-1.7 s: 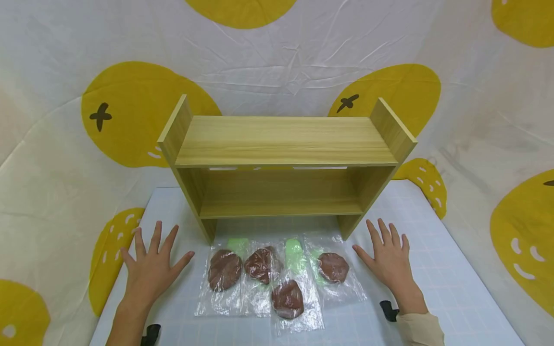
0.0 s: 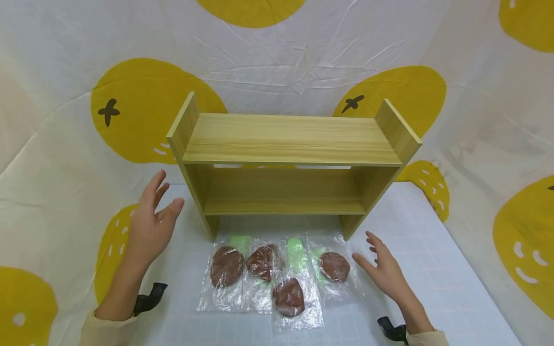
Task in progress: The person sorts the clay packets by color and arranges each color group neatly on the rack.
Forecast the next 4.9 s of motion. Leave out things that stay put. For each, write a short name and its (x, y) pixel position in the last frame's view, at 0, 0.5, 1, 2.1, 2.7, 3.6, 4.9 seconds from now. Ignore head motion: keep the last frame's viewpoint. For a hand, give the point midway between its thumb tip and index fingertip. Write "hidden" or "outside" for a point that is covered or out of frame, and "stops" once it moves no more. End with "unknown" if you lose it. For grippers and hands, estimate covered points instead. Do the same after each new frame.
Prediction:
brown clay packet in clear plastic: (335, 268) (335, 268) (335, 268) (332, 272) (335, 267) (330, 265) (314, 243)
left hand: (170, 185) (171, 144) (181, 136) stops
right hand: (362, 245) (357, 249) (353, 254) (347, 264) (348, 254) (345, 265) (333, 242)

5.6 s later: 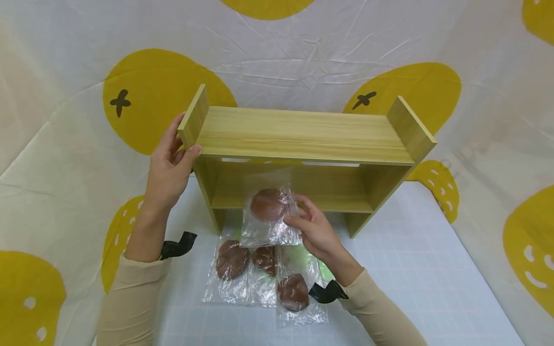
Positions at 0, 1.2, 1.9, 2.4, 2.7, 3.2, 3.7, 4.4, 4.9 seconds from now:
brown clay packet in clear plastic: (270, 207) (242, 206) (240, 194) stops
right hand: (286, 208) (252, 225) (252, 222) (251, 220) (256, 223) (268, 235) (300, 248) (314, 253) (313, 256)

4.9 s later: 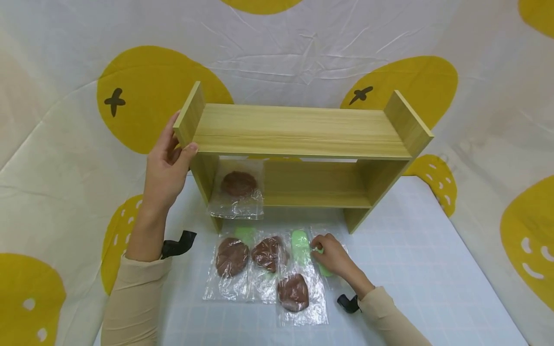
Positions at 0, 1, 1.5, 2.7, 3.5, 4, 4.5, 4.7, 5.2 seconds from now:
brown clay packet in clear plastic: (296, 291) (299, 280) (301, 276) (299, 281) (301, 273) (305, 267) (304, 244) (299, 236) (293, 221)
right hand: (312, 253) (317, 239) (318, 243) (309, 262) (314, 254) (321, 246) (325, 228) (321, 221) (316, 222)

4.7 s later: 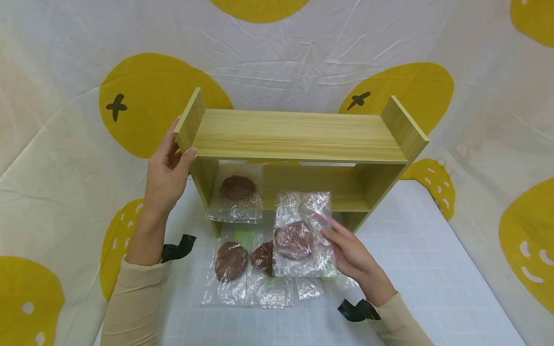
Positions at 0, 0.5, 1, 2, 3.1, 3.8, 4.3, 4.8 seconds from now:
brown clay packet in clear plastic: (297, 238) (291, 224) (285, 222) (284, 218) (283, 200) (283, 192) stops
right hand: (320, 224) (314, 225) (304, 230) (312, 219) (293, 221) (291, 212) (289, 222) (293, 238)

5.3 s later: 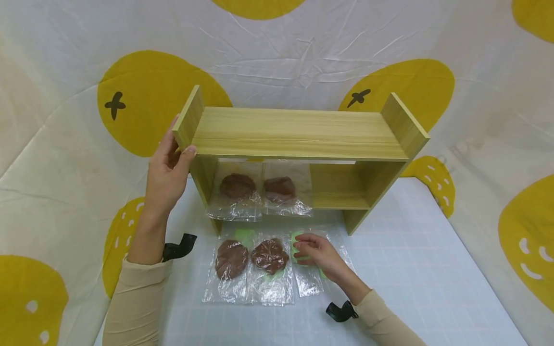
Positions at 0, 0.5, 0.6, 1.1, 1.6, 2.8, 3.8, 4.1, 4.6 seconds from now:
brown clay packet in clear plastic: (269, 259) (269, 259) (269, 259) (268, 259) (265, 261) (270, 258) (288, 262) (302, 259) (321, 225)
right hand: (296, 245) (292, 250) (292, 250) (286, 250) (283, 249) (282, 258) (305, 260) (321, 256) (338, 230)

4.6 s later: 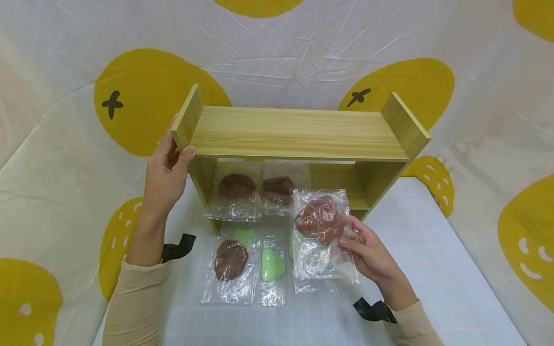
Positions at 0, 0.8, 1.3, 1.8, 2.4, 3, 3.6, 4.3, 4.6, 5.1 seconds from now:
brown clay packet in clear plastic: (321, 226) (318, 200) (318, 200) (318, 200) (315, 187) stops
right hand: (338, 230) (335, 211) (343, 217) (342, 223) (339, 204) (337, 201) (341, 221) (291, 236) (275, 244) (258, 251)

